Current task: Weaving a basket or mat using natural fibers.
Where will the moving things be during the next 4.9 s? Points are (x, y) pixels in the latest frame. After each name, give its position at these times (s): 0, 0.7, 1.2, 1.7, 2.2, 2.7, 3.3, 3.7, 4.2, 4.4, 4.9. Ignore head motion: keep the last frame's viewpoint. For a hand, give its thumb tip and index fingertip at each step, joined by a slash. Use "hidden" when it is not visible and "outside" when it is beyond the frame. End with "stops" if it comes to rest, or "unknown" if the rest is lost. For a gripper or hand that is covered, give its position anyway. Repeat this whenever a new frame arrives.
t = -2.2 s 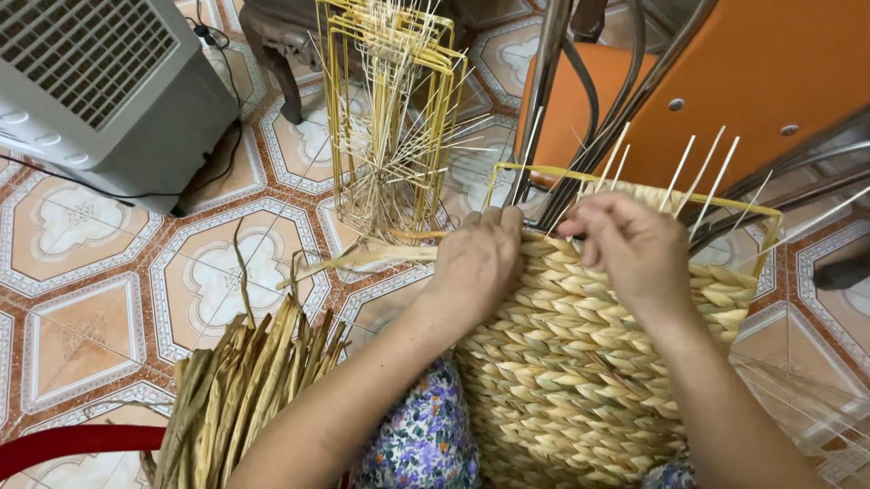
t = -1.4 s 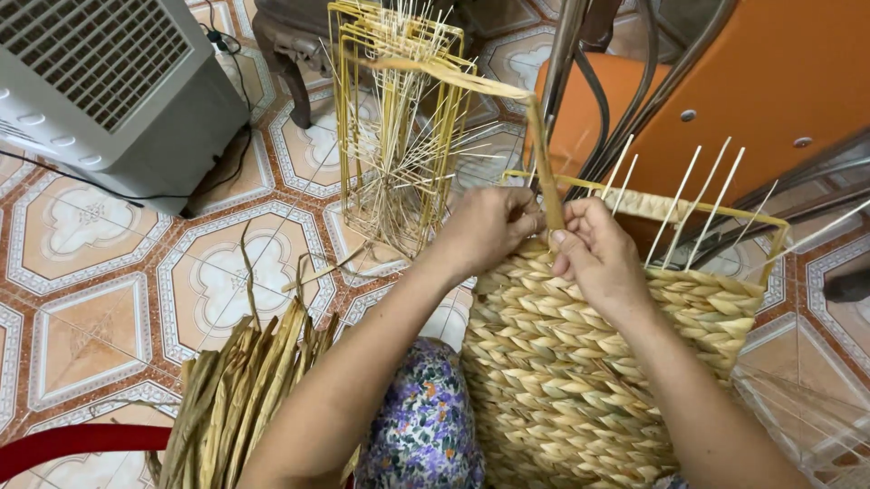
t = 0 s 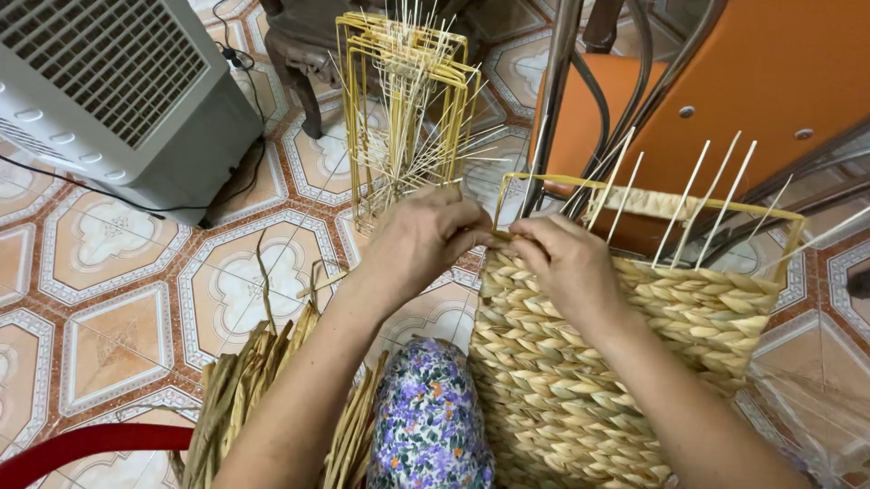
woven fiber panel on yellow wire frame: (608, 353) (608, 348) (609, 345) (575, 318) (556, 323) (619, 365) (581, 332) (585, 336) (595, 343) stops
black scissors: hidden hidden hidden outside outside outside (619, 266) (673, 290) (652, 311) (654, 311) (713, 334)
flat dried fiber strand: (495, 238) (479, 202) (492, 258) (489, 246) (455, 264) hidden hidden hidden (452, 278) stops
bunch of thin white stick ends: (685, 197) (685, 197) (685, 197) (685, 197) (685, 197) (685, 197) (590, 157) (555, 121) (611, 196) (607, 191) (593, 133)
left hand: (492, 241)/(481, 229) (522, 236)/(527, 220) (495, 229)/(475, 220) (500, 208)/(496, 218) (461, 231)/(459, 243) (561, 213)/(568, 204) (589, 172)/(581, 166) (564, 136)/(564, 141) (619, 210)/(600, 192) (620, 200)/(602, 191) (606, 151)/(589, 158)
right hand: (511, 246)/(516, 228) (528, 227)/(524, 215) (530, 226)/(531, 207) outside outside outside (622, 309)/(643, 247) (659, 337)/(687, 276) (638, 344)/(660, 295) (648, 349)/(667, 295) (687, 373)/(728, 329)

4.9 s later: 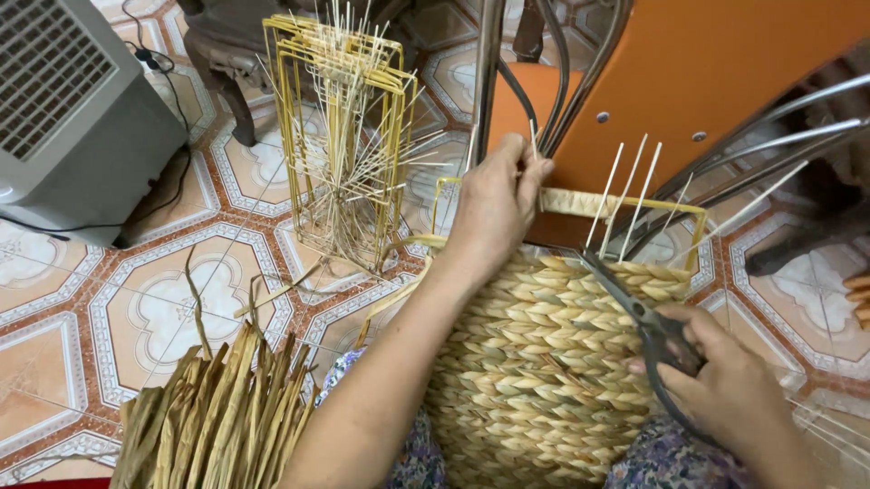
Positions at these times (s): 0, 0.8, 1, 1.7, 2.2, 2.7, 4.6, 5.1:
black scissors: (648, 323) (637, 306) (659, 316) (650, 287) (835, 376) outside hidden hidden
bunch of thin white stick ends: (534, 143) (602, 169) (575, 134) (655, 165) (364, 162) hidden hidden hidden
left hand: (546, 160)/(532, 167) (606, 192)/(595, 188) (585, 156)/(575, 163) (646, 195)/(632, 189) (387, 111)/(397, 122) (482, 228)/(490, 215) (398, 258)/(368, 224) (475, 276)/(485, 262)
right hand: (629, 361)/(661, 318) (614, 341)/(650, 301) (639, 343)/(670, 304) (627, 324)/(666, 277) (769, 373)/(807, 359) outside unknown

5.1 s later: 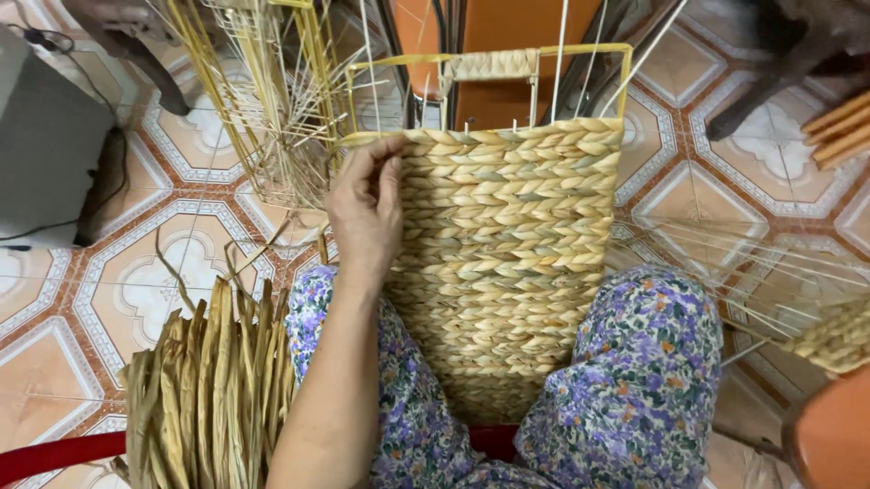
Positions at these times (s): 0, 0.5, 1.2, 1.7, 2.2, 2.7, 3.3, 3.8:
left hand: (392, 158)/(397, 141) (427, 135)/(425, 126) (434, 127)/(428, 127) (426, 136)/(412, 134) (422, 118)/(417, 100) (487, 149)/(482, 132) (488, 132)/(487, 129) (481, 129)/(487, 124)

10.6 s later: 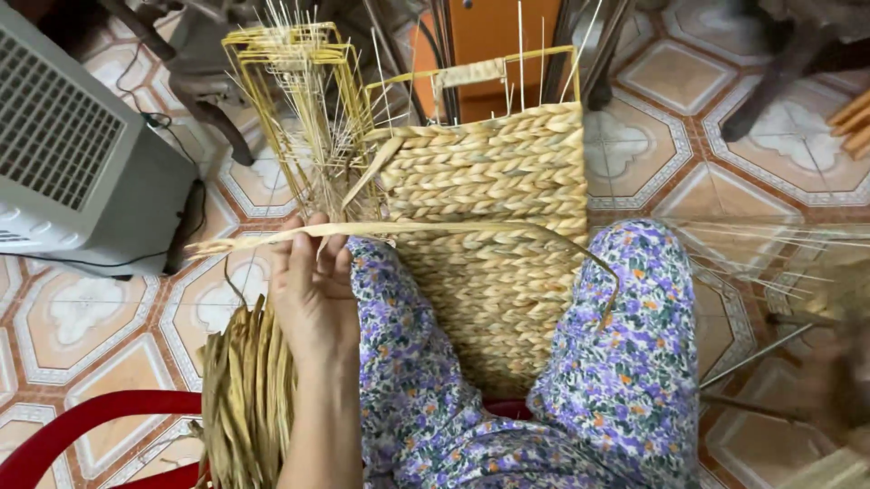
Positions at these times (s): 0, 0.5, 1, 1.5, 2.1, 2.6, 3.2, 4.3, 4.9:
black scissors: hidden (572, 321) (537, 319) (502, 319) (564, 299) outside outside hidden hidden
long dried fiber strip: (421, 228) (351, 276) (441, 313) (464, 321) (470, 336) (376, 243) (394, 228) (545, 228) (606, 251)
left hand: (296, 238)/(292, 221) (268, 277)/(269, 262) (426, 299)/(439, 301) (459, 320)/(472, 326) (458, 318)/(466, 319) (367, 302)/(387, 293) (426, 304)/(427, 277) (527, 291)/(539, 315) (591, 318)/(589, 349)
right hand: (732, 391)/(695, 374) (594, 342)/(559, 323) (520, 362)/(523, 278) (489, 363)/(487, 286) (552, 339)/(561, 271) outside outside (529, 254)/(519, 260) (627, 178)/(616, 186)

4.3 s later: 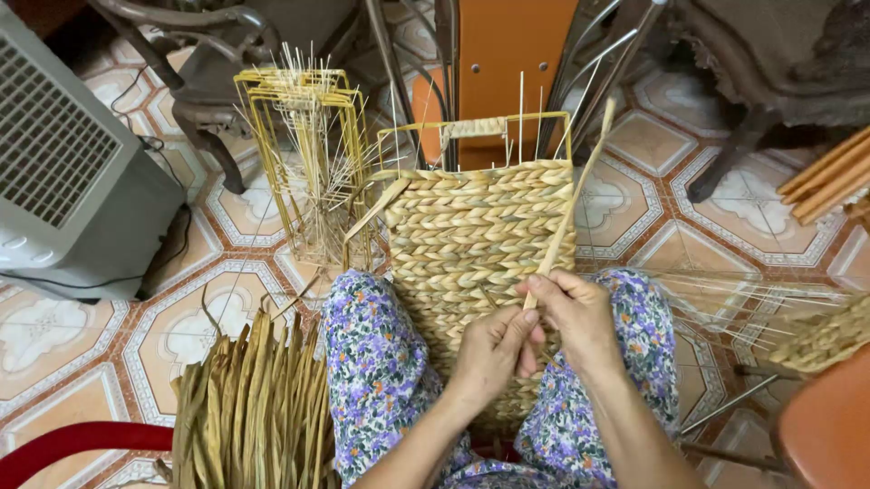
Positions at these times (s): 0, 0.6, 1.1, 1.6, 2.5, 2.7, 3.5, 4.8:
long dried fiber strip: (551, 258) (604, 283) (588, 271) (592, 274) (584, 189) (537, 167) (460, 154) (451, 170)
left hand: (533, 316)/(543, 340) (592, 344)/(589, 375) (577, 343)/(576, 374) (573, 351)/(574, 378) (528, 237)/(532, 253) (474, 204)/(481, 207) (417, 149)/(421, 151) (427, 163)/(422, 167)
right hand: (534, 281)/(524, 286) (622, 218)/(611, 224) (607, 192)/(603, 195) (621, 190)/(615, 194) (639, 90)/(631, 96) unknown

